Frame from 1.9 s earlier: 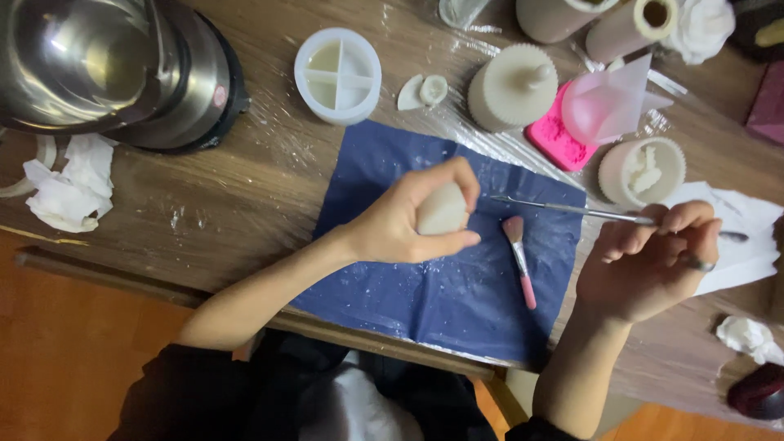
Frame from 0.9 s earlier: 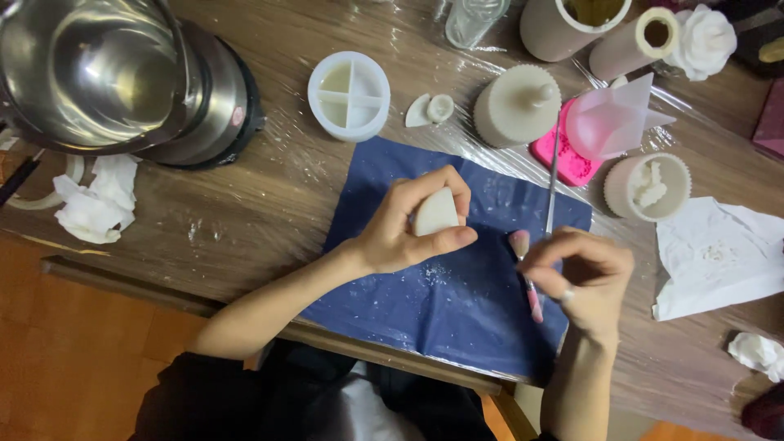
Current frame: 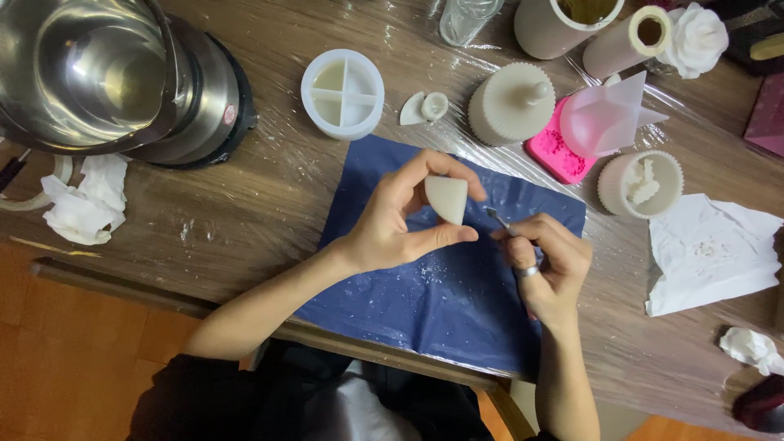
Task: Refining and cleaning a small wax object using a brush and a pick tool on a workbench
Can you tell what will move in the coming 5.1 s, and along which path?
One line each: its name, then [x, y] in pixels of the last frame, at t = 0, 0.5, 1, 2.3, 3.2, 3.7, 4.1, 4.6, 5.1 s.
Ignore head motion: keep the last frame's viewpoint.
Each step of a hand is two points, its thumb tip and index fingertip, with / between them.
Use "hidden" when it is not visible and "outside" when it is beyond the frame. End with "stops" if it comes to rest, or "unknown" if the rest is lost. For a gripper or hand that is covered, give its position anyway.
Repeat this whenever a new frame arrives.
white wedge-shaped wax piece: [447, 198] [443, 199] [442, 187] [445, 197] [441, 188] [456, 201] [452, 210] [447, 213] [449, 221]
thin metal pick tool: [519, 239] [505, 246] [501, 238] [512, 236] [495, 240] [521, 243] [518, 251] [511, 254] [511, 257]
left hand: [476, 232]/[473, 178] [467, 231]/[476, 188] [423, 162]/[464, 171] [480, 229]/[465, 170] [475, 223]/[453, 171] [477, 222]/[476, 185] [481, 250]/[475, 192] [482, 250]/[466, 197] [485, 253]/[470, 208]
right hand: [508, 235]/[498, 236] [491, 242]/[486, 235] [491, 230]/[486, 223] [498, 222]/[497, 221] [493, 234]/[482, 226] [504, 230]/[500, 228] [496, 246]/[494, 240] [491, 248]/[484, 236] [490, 251]/[482, 240]

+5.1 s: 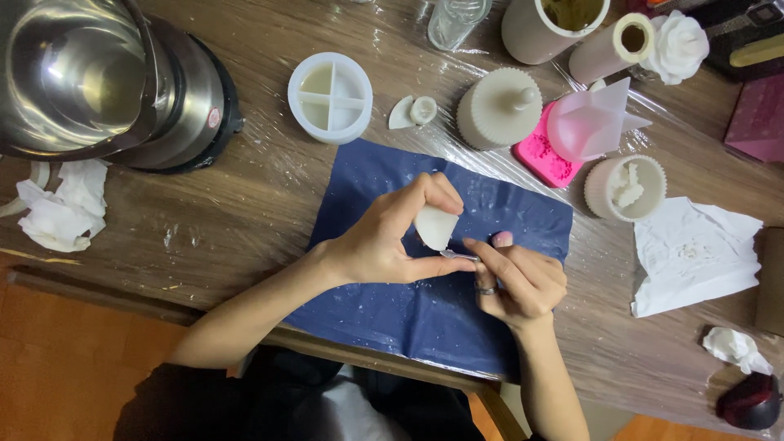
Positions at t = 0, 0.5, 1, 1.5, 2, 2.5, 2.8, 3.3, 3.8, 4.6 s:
white wedge-shaped wax piece: [436, 228] [435, 233] [428, 242] [423, 232] [415, 221] [421, 222] [436, 222] [438, 227] [420, 231] [436, 226]
left hand: [472, 260]/[456, 214] [470, 261]/[455, 218] [469, 251]/[449, 233] [465, 242]/[441, 227] [453, 233]/[464, 211] [453, 239]/[448, 198] [463, 242]/[448, 210] [469, 265]/[462, 222] [458, 241]/[452, 227] [473, 268]/[465, 210]
right hand: [477, 257]/[469, 245] [477, 252]/[468, 248] [479, 244]/[472, 243] [486, 239]/[478, 235] [478, 256]/[478, 244] [489, 266]/[484, 245] [493, 254]/[488, 238] [490, 251]/[484, 234] [489, 253]/[481, 233] [473, 258]/[469, 243]

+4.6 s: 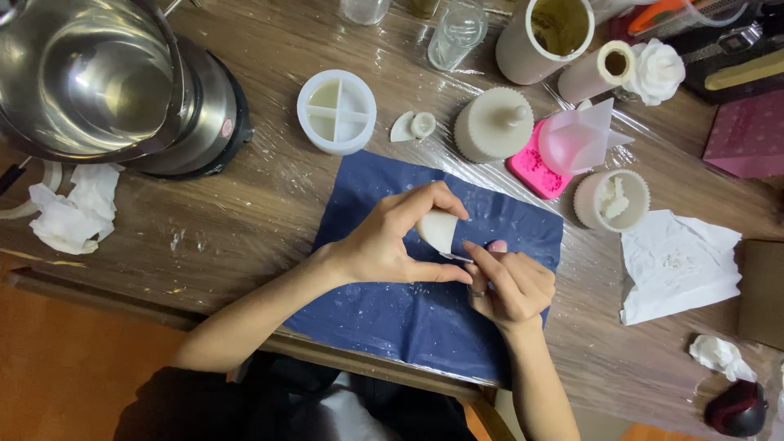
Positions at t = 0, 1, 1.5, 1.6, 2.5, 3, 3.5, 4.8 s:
white wedge-shaped wax piece: [437, 230] [407, 212] [392, 186] [385, 180] [397, 198] [422, 225] [436, 259] [440, 264]
thin metal pick tool: [492, 267] [486, 290] [395, 425] outside [459, 377] [521, 319] [525, 360] [497, 291]
left hand: [471, 271]/[464, 215] [425, 220]/[427, 209] [420, 180]/[413, 184] [416, 170]/[410, 184] [426, 193]/[432, 204] [434, 239]/[445, 189] [458, 290]/[470, 242] [470, 289]/[465, 253]
right hand: [471, 263]/[467, 248] [475, 281]/[465, 293] outside outside/[350, 433] outside [503, 323]/[486, 286] [509, 350]/[499, 327] [482, 290]/[468, 279]

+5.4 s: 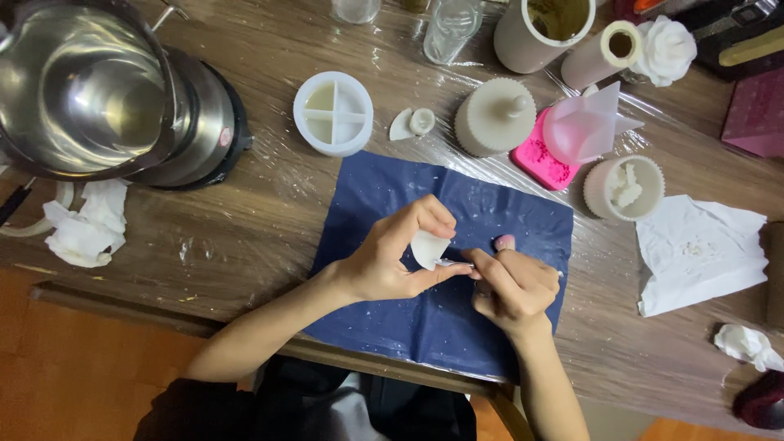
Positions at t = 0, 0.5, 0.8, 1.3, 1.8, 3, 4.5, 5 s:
white wedge-shaped wax piece: [428, 249] [417, 257] [418, 254] [407, 214] [431, 239] [429, 248] [433, 244] [429, 251]
left hand: [465, 262]/[449, 236] [464, 261]/[438, 248] [461, 246]/[430, 245] [444, 227]/[429, 206] [462, 278]/[460, 215] [468, 263]/[448, 239] [469, 269]/[449, 234] [467, 270]/[442, 241]
right hand: [482, 262]/[472, 262] [480, 258]/[466, 254] [478, 252]/[472, 243] [470, 270]/[471, 257] [474, 276]/[470, 258] [470, 266]/[472, 263] stops

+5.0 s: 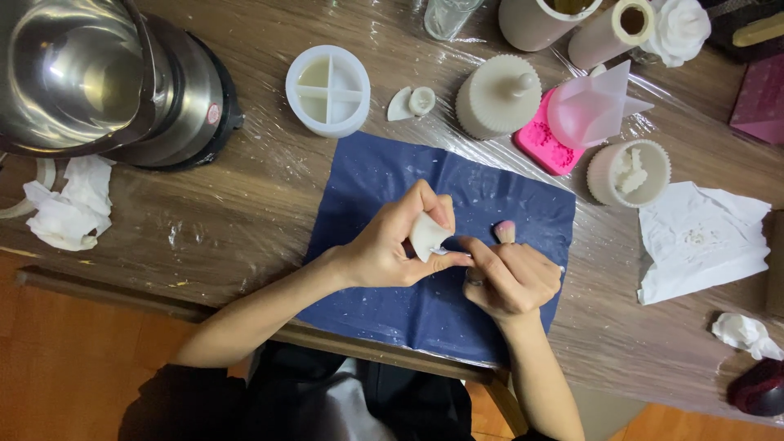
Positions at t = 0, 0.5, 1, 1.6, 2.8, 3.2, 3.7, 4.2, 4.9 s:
white wedge-shaped wax piece: [428, 236] [422, 238] [421, 234] [409, 208] [433, 212] [429, 219] [426, 226] [425, 233] [424, 246]
thin metal pick tool: [496, 260] [496, 257] [503, 257] [512, 252] [498, 248] [496, 251] [494, 256] stops
left hand: [467, 257]/[442, 227] [462, 248]/[431, 228] [464, 244]/[433, 229] [455, 222]/[450, 189] [472, 245]/[479, 191] [473, 257]/[478, 203] [466, 261]/[450, 229] [467, 268]/[451, 228] [469, 261]/[445, 245]
right hand: [468, 252]/[469, 249] [469, 249]/[469, 245] [494, 233]/[475, 235] [498, 231]/[484, 228] [472, 241]/[472, 229] [468, 249]/[469, 233] [466, 253]/[467, 241] [466, 260]/[465, 243] [474, 252]/[469, 246]

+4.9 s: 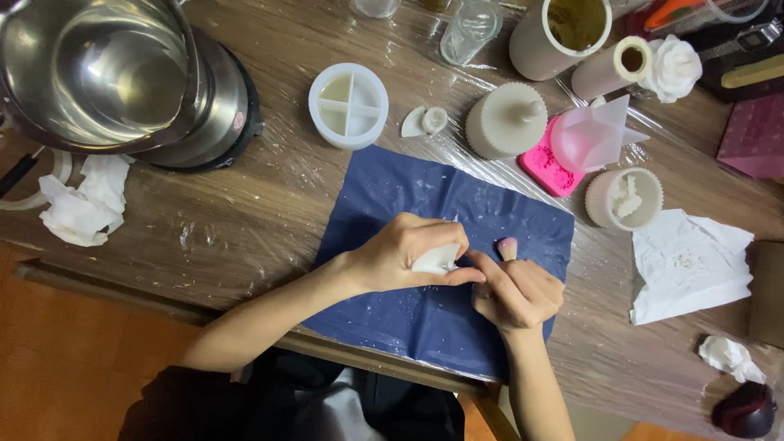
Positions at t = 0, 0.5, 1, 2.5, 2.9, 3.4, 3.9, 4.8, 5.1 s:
white wedge-shaped wax piece: [436, 258] [437, 254] [435, 261] [423, 254] [419, 247] [413, 223] [444, 237] [447, 223] [447, 226]
thin metal pick tool: [501, 274] [498, 279] [500, 275] [492, 257] [503, 255] [518, 266] [510, 261] stops
left hand: [479, 275]/[457, 259] [477, 284]/[459, 253] [479, 275]/[463, 264] [471, 244]/[442, 247] [474, 242]/[452, 239] [468, 223]/[464, 220] [474, 252]/[471, 230] [484, 258]/[490, 206] [477, 253]/[483, 219]
right hand: [483, 267]/[476, 262] [474, 276]/[473, 266] [476, 267]/[473, 266] [469, 251]/[462, 246] [477, 244]/[475, 238] [485, 255]/[488, 246] [490, 255]/[483, 244] [479, 255]/[480, 248] [480, 254]/[478, 247]

